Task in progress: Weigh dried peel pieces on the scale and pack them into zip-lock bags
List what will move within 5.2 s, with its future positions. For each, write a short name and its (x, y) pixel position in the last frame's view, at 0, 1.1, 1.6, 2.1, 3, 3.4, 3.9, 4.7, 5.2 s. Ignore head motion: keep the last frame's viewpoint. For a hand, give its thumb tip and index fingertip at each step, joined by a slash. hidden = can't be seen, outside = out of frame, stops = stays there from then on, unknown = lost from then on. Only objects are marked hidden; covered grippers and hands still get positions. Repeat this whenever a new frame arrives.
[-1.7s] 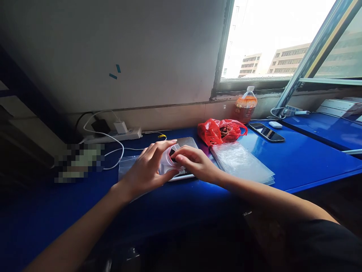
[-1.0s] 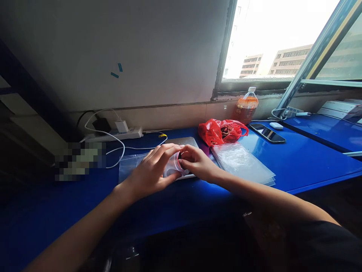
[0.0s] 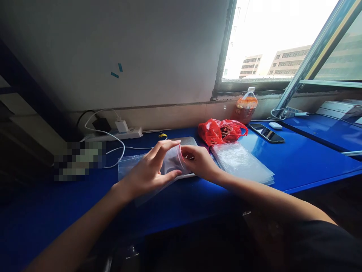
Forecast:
clear zip-lock bag: (171, 165) (170, 170) (179, 165) (178, 166) (165, 158) (163, 158) (164, 159) (173, 168) (185, 209)
dark and pale dried peel pieces: (184, 157) (175, 177) (179, 176) (184, 179) (170, 170) (169, 170) (171, 170) (180, 180) (191, 222)
left hand: (180, 171)/(181, 144) (161, 142)/(168, 151) (164, 146)/(161, 148) (164, 145)/(163, 149) (152, 133)/(151, 139) (148, 132)/(148, 138) (150, 133)/(149, 139) (149, 143)/(147, 154) (169, 165)/(167, 174)
right hand: (179, 158)/(175, 157) (188, 147)/(187, 142) (195, 139)/(197, 133) (192, 142)/(195, 133) (183, 155)/(183, 156) (184, 155)/(184, 158) (187, 156)/(186, 159) (187, 149)/(186, 150) (187, 161)/(182, 156)

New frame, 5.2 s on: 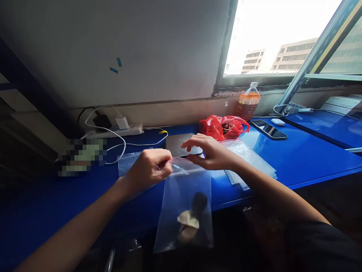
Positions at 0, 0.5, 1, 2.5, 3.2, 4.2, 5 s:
clear zip-lock bag: (186, 204) (187, 214) (181, 214) (136, 164) (138, 162) (141, 167) (141, 167)
dark and pale dried peel pieces: (192, 217) (185, 234) (179, 228) (137, 164) (140, 164) (144, 169) (144, 169)
brown and tan dried peel pieces: hidden hidden hidden hidden (224, 130) (189, 146) (190, 145)
left hand: (169, 161)/(167, 170) (177, 169)/(178, 174) (175, 164)/(173, 173) (144, 145)/(144, 145) (145, 145)/(145, 145) (147, 147)/(147, 145) (148, 147)/(148, 145)
right hand: (187, 157)/(183, 152) (186, 173)/(188, 178) (184, 171)/(188, 176) (217, 135)/(217, 134) (222, 123)/(219, 123) (187, 141)/(184, 142) (218, 123)/(210, 121)

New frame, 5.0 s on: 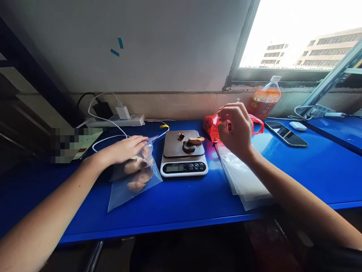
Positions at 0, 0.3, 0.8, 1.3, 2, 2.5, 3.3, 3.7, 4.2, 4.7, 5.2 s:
curled dark dried peel piece: hidden hidden hidden hidden hidden hidden hidden (238, 114) (214, 124) (180, 133) (178, 133)
right hand: (225, 123)/(217, 120) (206, 134)/(204, 133) (209, 142)/(202, 138) (234, 126)/(230, 129) (238, 133)/(231, 132) (238, 128)/(231, 130) (235, 127)/(229, 128) (238, 119)/(235, 117) (215, 125)/(212, 122) (185, 130)/(179, 134) (183, 131)/(180, 133)

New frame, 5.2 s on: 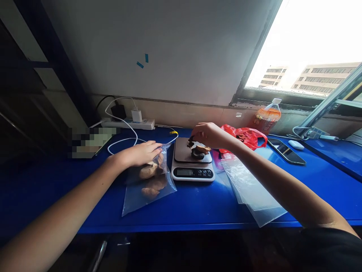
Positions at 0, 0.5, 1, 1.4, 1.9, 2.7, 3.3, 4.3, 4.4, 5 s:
curled dark dried peel piece: (191, 139) (190, 143) (190, 151) stops
left hand: (160, 149)/(163, 147) (159, 150)/(163, 148) (157, 151)/(162, 149) (157, 152)/(163, 149) (154, 154)/(163, 150) stops
right hand: (195, 138)/(192, 139) (193, 139)/(189, 142) (198, 135)/(198, 140) (209, 140)/(208, 142) (210, 142)/(208, 145) (196, 141)/(193, 135) (195, 140)/(189, 136) (228, 132)/(230, 131) stops

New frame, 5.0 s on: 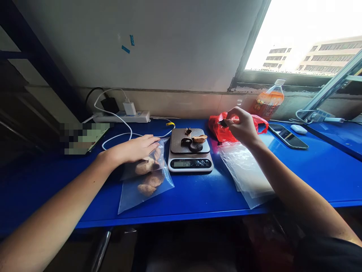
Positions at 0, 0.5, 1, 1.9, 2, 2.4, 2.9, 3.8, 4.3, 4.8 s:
small dried peel piece: (188, 131) (188, 131) (188, 131) (185, 127) (182, 124) (156, 133) (157, 136) (161, 138) (166, 144) hidden
dark dried peel piece: (223, 123) (222, 119) (221, 121) (214, 124) (212, 124) (208, 126) (209, 128) (204, 131) (197, 137) (180, 152)
left hand: (150, 149)/(157, 145) (151, 148)/(159, 145) (155, 144)/(160, 140) (184, 128)/(187, 130) (182, 125)/(184, 127) (157, 131)/(159, 128) (158, 135)/(160, 136) (159, 138)/(165, 140) (162, 143)/(169, 149) (180, 150)/(178, 149)
right hand: (227, 120)/(227, 120) (227, 122)/(221, 112) (225, 122)/(217, 121) (220, 123)/(213, 125) (219, 123)/(212, 125) (212, 126)/(209, 126) (213, 128)/(207, 128) (204, 129)/(200, 131) (203, 133)/(197, 134) (188, 158)/(178, 162)

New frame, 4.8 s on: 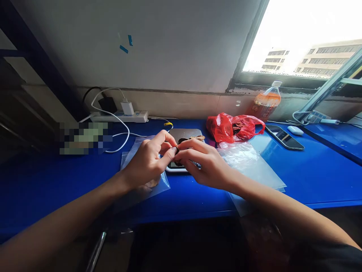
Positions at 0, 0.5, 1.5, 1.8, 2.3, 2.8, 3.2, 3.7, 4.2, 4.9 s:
dark dried peel piece: (176, 153) (185, 149) (182, 145) (182, 144) (184, 146) (185, 148) (184, 148) (183, 149) (186, 147) (187, 146)
left hand: (177, 150)/(175, 150) (184, 146)/(183, 148) (183, 148)/(177, 143) (183, 149)/(182, 133) (185, 151)/(185, 138) (185, 152)/(186, 141) (185, 148)/(186, 141) (185, 148)/(185, 141) (187, 147)/(184, 140) (185, 150)/(182, 142)
right hand: (184, 159)/(174, 162) (192, 146)/(188, 146) (187, 150)/(185, 146) (187, 150)/(188, 151) (189, 150)/(194, 159) (191, 153)/(198, 161) (189, 150)/(200, 160) (188, 145)/(196, 158) (190, 148)/(200, 157) (192, 150)/(201, 163)

